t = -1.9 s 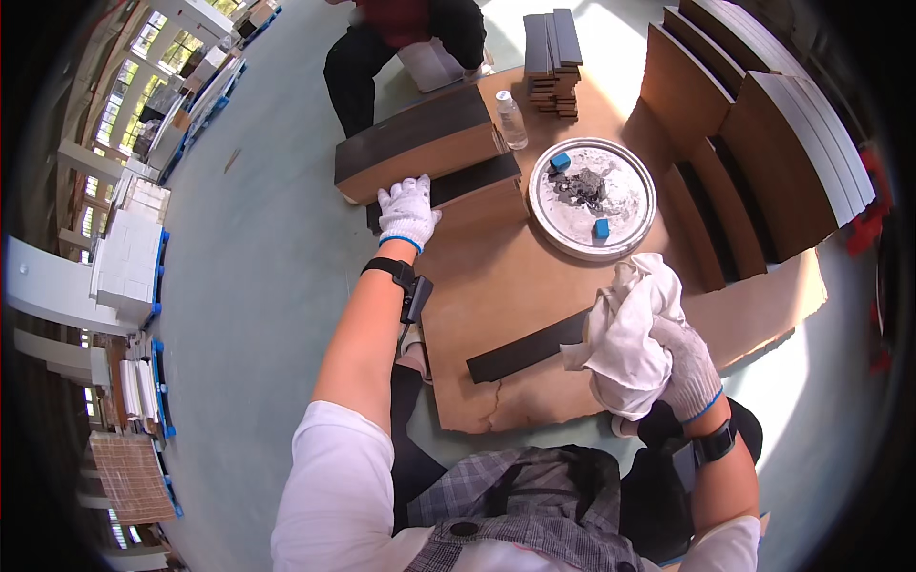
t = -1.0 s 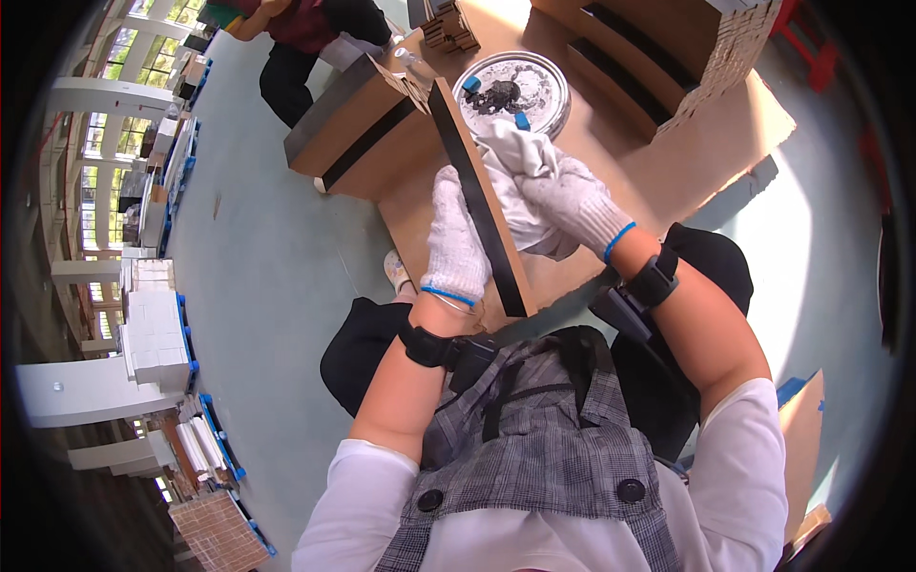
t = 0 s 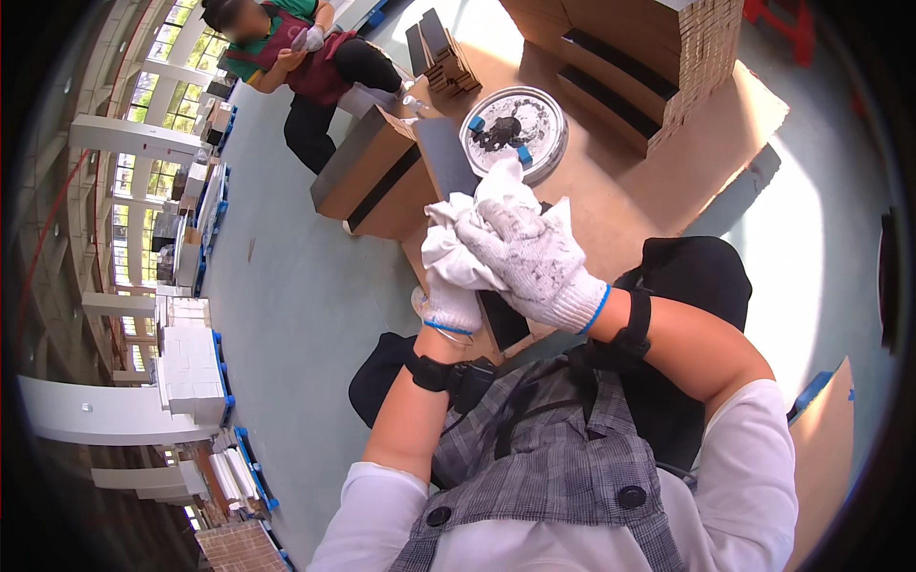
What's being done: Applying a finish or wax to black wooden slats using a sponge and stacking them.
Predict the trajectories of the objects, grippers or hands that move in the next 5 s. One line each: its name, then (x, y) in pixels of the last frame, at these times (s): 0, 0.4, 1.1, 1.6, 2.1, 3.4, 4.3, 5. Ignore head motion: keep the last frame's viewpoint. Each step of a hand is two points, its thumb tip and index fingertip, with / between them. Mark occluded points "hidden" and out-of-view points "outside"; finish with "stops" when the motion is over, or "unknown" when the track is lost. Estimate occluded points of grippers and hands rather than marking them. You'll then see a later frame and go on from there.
white cloth rag: (465, 236) (554, 289) (536, 260) (550, 271) (556, 272) (572, 210) stops
black wooden slat: (475, 236) (390, 210) (420, 230) (447, 242) (461, 248) (432, 269) (428, 265) (426, 258)
blue sponge applicator: (524, 154) (524, 154) (524, 154) (524, 154) (524, 154) (529, 154) (512, 125) (508, 130)
left hand: (443, 219)/(477, 207) (335, 200)/(390, 173) (386, 208)/(412, 197) (462, 255)/(453, 208) (473, 264)/(458, 218) (432, 300)/(410, 258) (420, 299)/(403, 259) (419, 290)/(402, 252)
right hand: (491, 269)/(465, 223) (554, 305)/(560, 293) (551, 267)/(548, 247) (557, 279)/(558, 257) (565, 275)/(571, 261) (527, 157)/(548, 147) (526, 126)/(513, 114) (523, 131)/(508, 124)

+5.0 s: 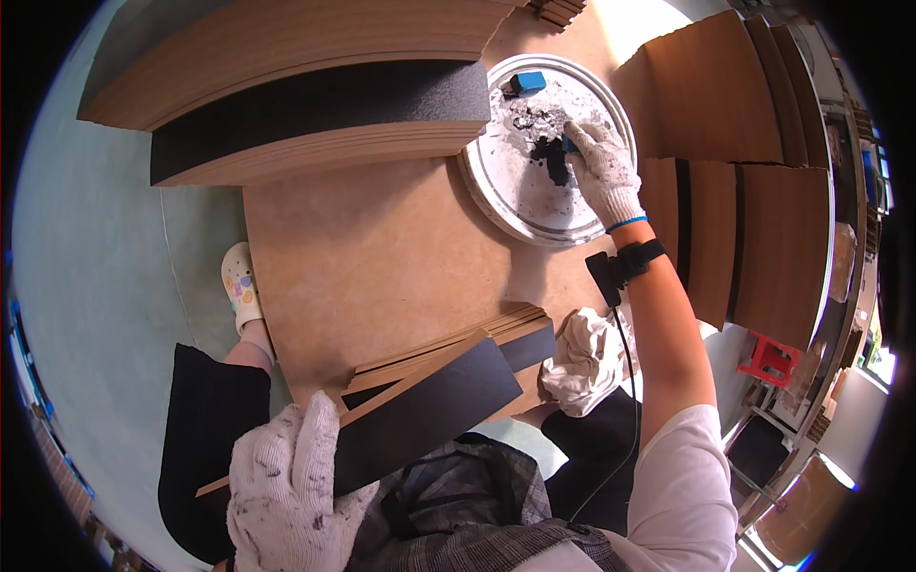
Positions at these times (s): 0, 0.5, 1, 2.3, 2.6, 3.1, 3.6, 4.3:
black wooden slat: (379, 433) (378, 438) (391, 451) (437, 511) stops
blue sponge applicator: (570, 144) (579, 142) (656, 314) outside outside outside outside outside
left hand: (356, 493)/(317, 403) (353, 496)/(318, 407) (379, 505)/(356, 431) (414, 543)/(448, 509) (414, 543)/(449, 508) (421, 544)/(453, 508) (424, 545)/(458, 507) (428, 539)/(461, 500)
right hand: (576, 158)/(568, 128) (586, 153)/(585, 122) (657, 262)/(611, 256) (600, 501)/(642, 488) (609, 489)/(651, 471) (580, 500)/(630, 475) (600, 494)/(644, 463) (619, 476)/(646, 437)

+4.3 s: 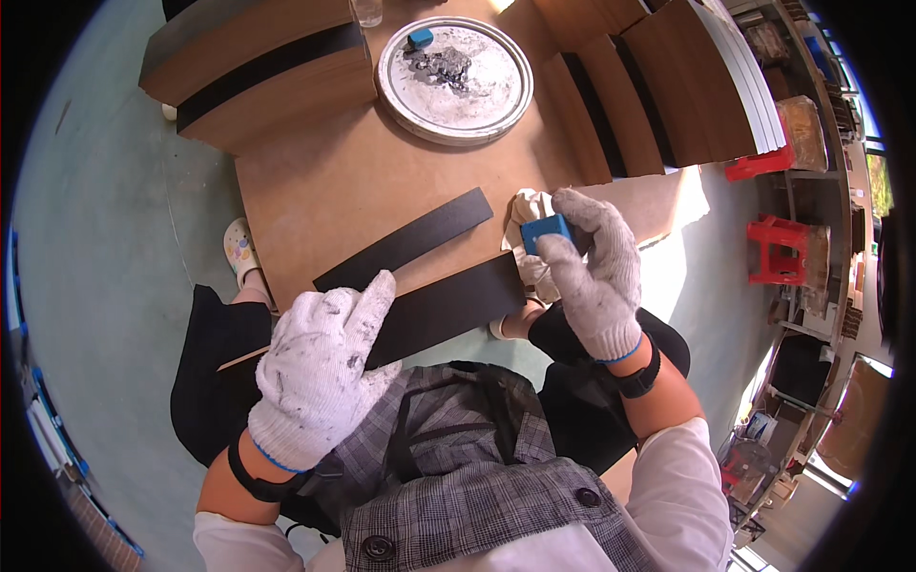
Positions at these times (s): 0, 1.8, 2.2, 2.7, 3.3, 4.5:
black wooden slat: (386, 329) (402, 236) (405, 232) (393, 249) stops
black wooden slat: (266, 67) (266, 67) (266, 67) (266, 67) (272, 75) (392, 222)
blue sponge applicator: (545, 235) (567, 159) (557, 149) (487, 127) (475, 124) (484, 124)
left hand: (381, 371)/(383, 277) (413, 270)/(391, 206) (412, 260)/(377, 200) (239, 151)/(209, 139) (196, 145)/(184, 143) (336, 215)/(403, 244)
right hand: (543, 242)/(557, 202) (603, 160)/(586, 160) (584, 155)/(572, 156) (486, 122)/(501, 126) (466, 125)/(483, 108) (493, 345)/(412, 299)

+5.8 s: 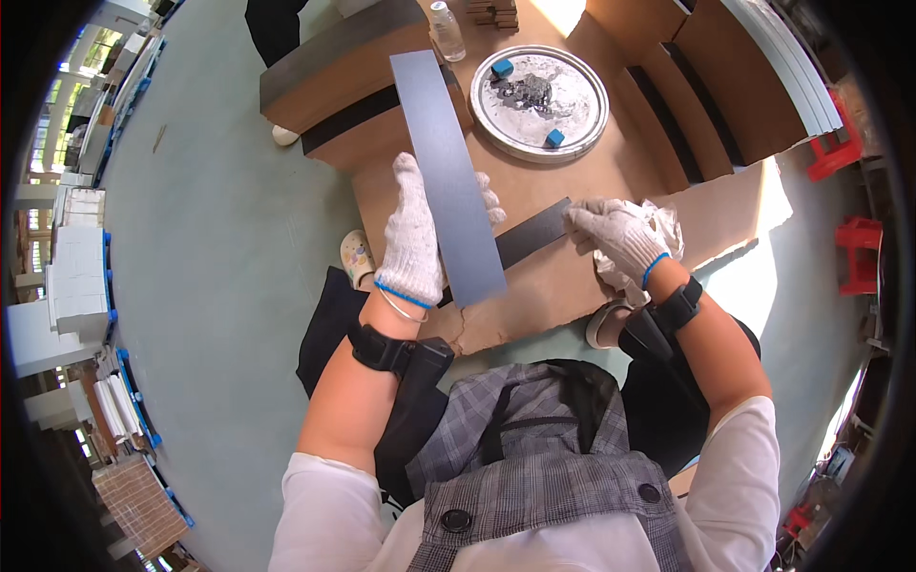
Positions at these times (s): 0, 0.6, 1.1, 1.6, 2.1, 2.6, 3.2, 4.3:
black wooden slat: (449, 179) (475, 214) (527, 268) (548, 311) (563, 307) (560, 327) (567, 334) (512, 242)
blue sponge applicator: (554, 139) (553, 136) (634, 136) (684, 205) (689, 193) (687, 186) (685, 194) (714, 172)
left hand: (401, 157)/(474, 175) (444, 199)/(486, 219) (491, 251)/(525, 276) (508, 308)/(544, 344) (515, 312)/(542, 356) (514, 343)/(529, 362) (498, 373)/(516, 358) (508, 276)/(489, 225)
right hand: (572, 213)/(572, 228) (554, 141)/(564, 128) (658, 139)/(630, 141) (704, 203)/(656, 184) (708, 195)/(658, 181) (684, 210)/(689, 165) (667, 237)/(676, 175) (719, 176)/(715, 149)

